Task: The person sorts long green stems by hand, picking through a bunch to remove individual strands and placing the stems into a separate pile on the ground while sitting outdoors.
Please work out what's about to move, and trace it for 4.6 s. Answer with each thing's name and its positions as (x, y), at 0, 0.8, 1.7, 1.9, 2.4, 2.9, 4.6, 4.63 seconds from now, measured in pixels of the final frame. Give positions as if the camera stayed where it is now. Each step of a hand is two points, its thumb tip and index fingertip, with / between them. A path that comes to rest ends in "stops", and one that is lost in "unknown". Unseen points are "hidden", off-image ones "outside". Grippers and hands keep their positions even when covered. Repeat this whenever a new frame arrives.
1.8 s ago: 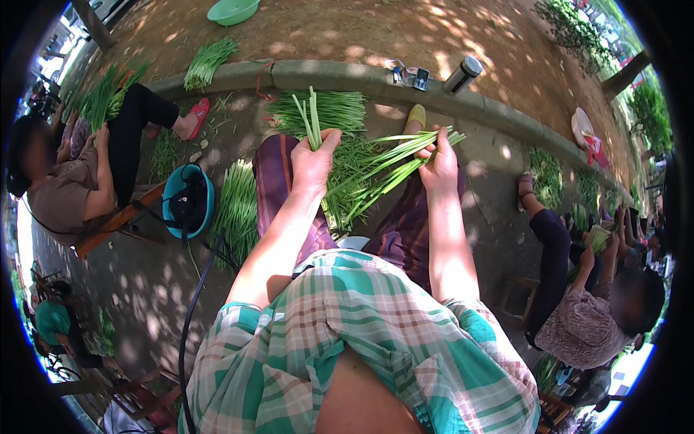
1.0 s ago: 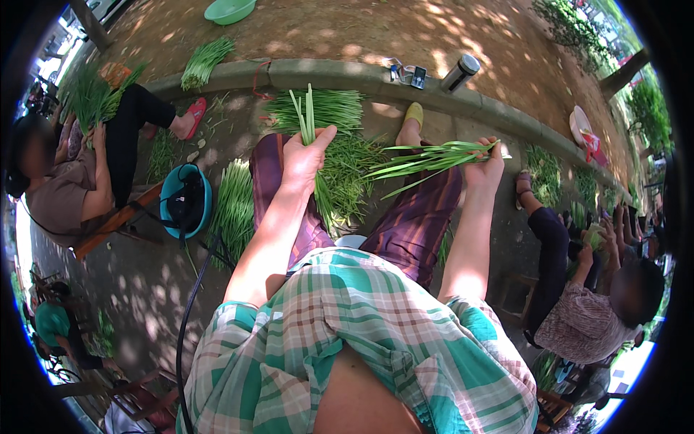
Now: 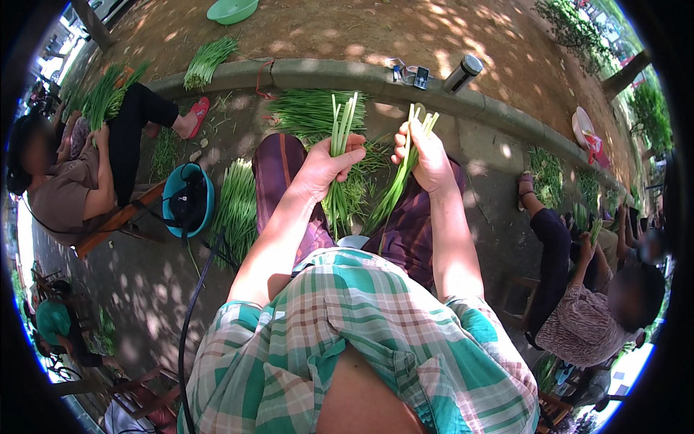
small bunch of green stems: (338, 157) (344, 163) (329, 161) (333, 161) (343, 160) (351, 163) (330, 161) (331, 161)
bunch of green stems: (406, 165) (391, 169) (430, 169) (426, 165) (389, 159) (389, 162) (425, 163) (422, 163)
left hand: (363, 153)/(362, 142) (364, 148)/(368, 149) (346, 139)/(351, 143) (351, 142)/(357, 143) (353, 139)/(363, 141) (365, 152)/(370, 165) (344, 143)/(351, 133) (346, 144)/(353, 134)
right hand: (417, 121)/(402, 131) (378, 130)/(380, 136) (453, 113)/(448, 120) (443, 114)/(433, 116) (390, 124)/(378, 134) (373, 132)/(372, 138) (454, 118)/(442, 121) (443, 119)/(432, 122)

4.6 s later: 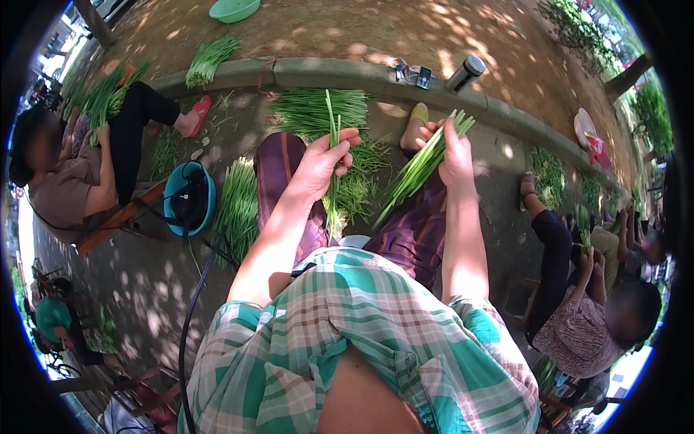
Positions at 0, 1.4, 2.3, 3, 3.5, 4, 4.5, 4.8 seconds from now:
small bunch of green stems: (333, 161) (356, 163) hidden hidden hidden hidden hidden hidden
bunch of green stems: (424, 163) (390, 173) (418, 170) (428, 163) (411, 149) (388, 168) (475, 184) (483, 209)
left hand: (347, 143)/(355, 133) (369, 158)/(373, 171) (329, 146)/(332, 144) (354, 150)/(357, 146) (409, 165)/(402, 155) (389, 142)/(401, 165) (362, 142)/(363, 150) (367, 150)/(367, 157)
right hand: (445, 119)/(434, 122) (381, 130)/(380, 134) (466, 122)/(454, 125) (495, 137)/(482, 136) (440, 114)/(428, 119) (442, 119)/(433, 122) (523, 199)/(516, 198) (525, 220)/(519, 215)

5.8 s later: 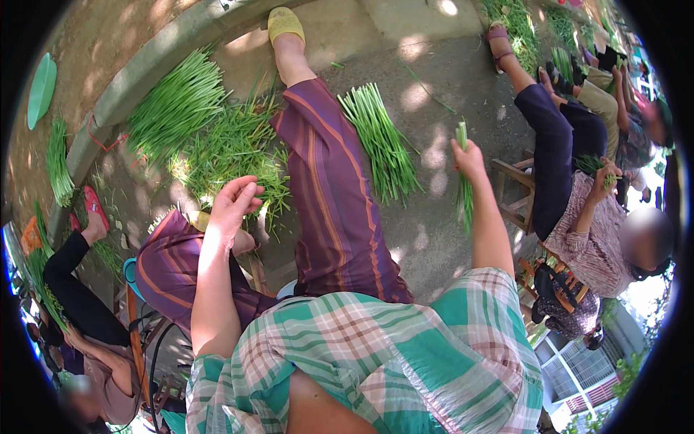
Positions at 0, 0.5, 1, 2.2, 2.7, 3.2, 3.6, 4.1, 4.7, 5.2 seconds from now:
bunch of green stems: (465, 174) (387, 140) (386, 136) hidden hidden hidden hidden hidden hidden hidden
thick bunch of green stems: hidden hidden hidden hidden hidden hidden hidden hidden (200, 115) (184, 121)
left hand: (252, 185)/(255, 179) (267, 193)/(265, 183) (269, 192)/(265, 182) (224, 167)/(213, 169) (234, 191)/(229, 175) (223, 237)/(213, 209) (206, 235)/(199, 212) (202, 237)/(194, 207) (210, 243)/(197, 204) (207, 226)/(199, 205)
right hand: (451, 140)/(456, 148) (378, 114)/(389, 120) (380, 126)/(396, 118) (371, 130)/(372, 131) (250, 54)/(255, 50) (214, 111)/(207, 93) (226, 111)/(216, 89) (227, 102)/(220, 88) (213, 99)/(217, 84) (193, 114)/(208, 98)

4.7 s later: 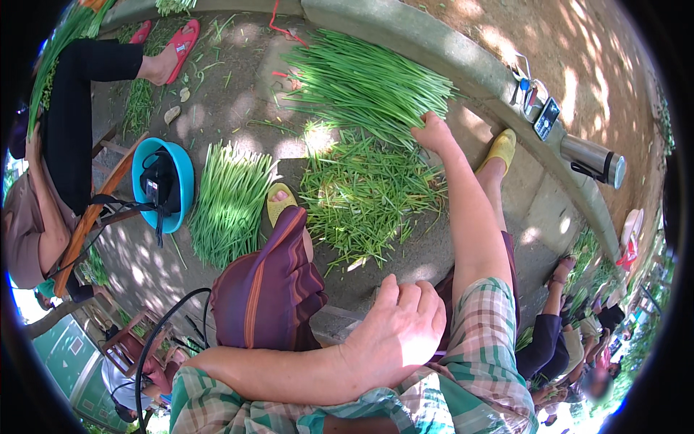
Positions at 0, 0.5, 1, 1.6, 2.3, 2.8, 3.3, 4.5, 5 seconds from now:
thick bunch of green stems: (385, 122) (381, 117) (411, 151) (474, 235) (431, 262) (418, 261) (411, 257) (385, 218) (407, 252)
thin bunch of green stems: hidden hidden hidden hidden hidden hidden hidden (492, 214) (504, 227)
left hand: (417, 338)/(430, 296) (407, 309)/(416, 285) (437, 249)/(467, 203) (475, 255)/(462, 241) (478, 261)/(471, 245) (466, 218)/(464, 206) (463, 224)/(455, 203) (448, 207)/(429, 193) (457, 222)/(458, 192)
right hand: (414, 129)/(425, 120) (401, 129)/(417, 128) (448, 189)/(452, 192) (580, 243)/(507, 247) (509, 205)/(490, 187) (509, 183)/(496, 174) (500, 179)/(483, 169) (543, 173)/(521, 168) (561, 187)/(540, 188)

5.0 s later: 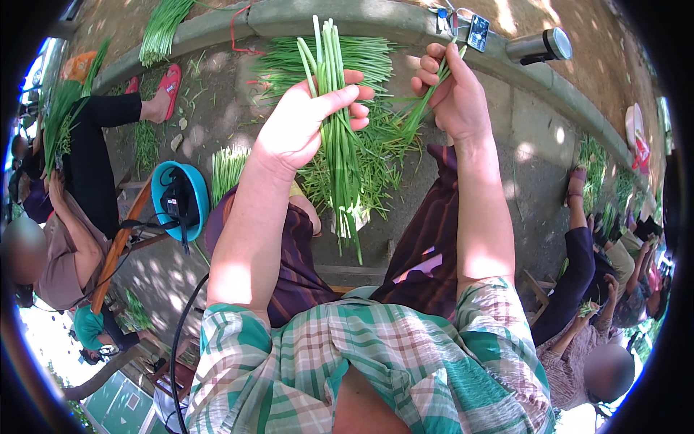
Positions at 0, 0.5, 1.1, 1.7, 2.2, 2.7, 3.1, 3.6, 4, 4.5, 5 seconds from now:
thick bunch of green stems: (337, 130) (346, 127) (363, 132) (357, 135) (354, 137) (303, 109) (328, 117) (340, 122) (352, 130) (360, 129) (359, 130)
thin bunch of green stems: (426, 98) (442, 106) (420, 110) (426, 110) (421, 109) (437, 94) (436, 107) (437, 102) (436, 99) (419, 122) (419, 125)
left hand: (354, 89)/(361, 79) (368, 97)/(373, 85) (387, 110)/(396, 101) (372, 91)/(381, 87) (374, 97)/(378, 92) (343, 78)/(336, 78) (360, 87)/(360, 85) (355, 80)/(366, 80) (363, 82)/(375, 81) (383, 98)/(387, 94) (378, 93)/(384, 90)
right hand: (456, 46)/(433, 53) (480, 48)/(465, 54) (387, 70)/(386, 73) (403, 64)/(405, 74) (404, 63)/(395, 73) (480, 51)/(465, 55) (487, 53)/(469, 55) (489, 52)/(468, 57) (465, 47)/(443, 61) (398, 67)/(392, 76) (421, 57)/(403, 68)

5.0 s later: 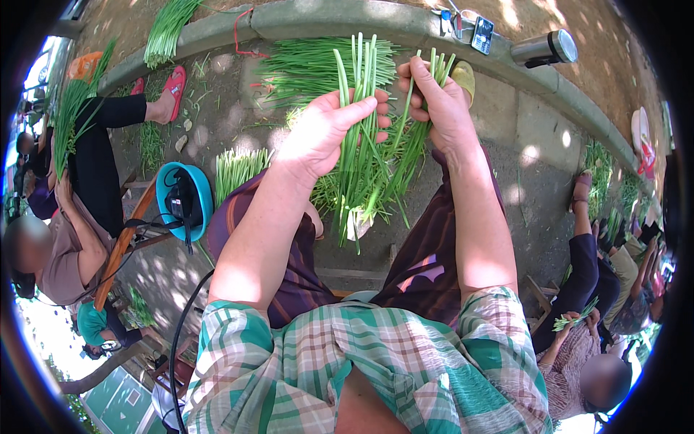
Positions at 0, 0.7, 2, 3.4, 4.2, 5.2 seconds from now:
thick bunch of green stems: (357, 136) (357, 138) (344, 121) (363, 137) (372, 141) (359, 133)
thin bunch of green stems: (418, 130) (416, 132) (430, 118) (423, 124) (423, 141) (418, 139)
left hand: (375, 99)/(382, 95) (404, 125)/(395, 122) (376, 97)/(372, 94) (379, 96)/(388, 102) (401, 113)/(408, 121) (400, 116)/(397, 112)
right hand: (419, 60)/(402, 72) (424, 60)/(409, 71) (491, 64)/(474, 63) (443, 59)/(421, 66) (416, 68)/(405, 78) (429, 63)/(420, 72)

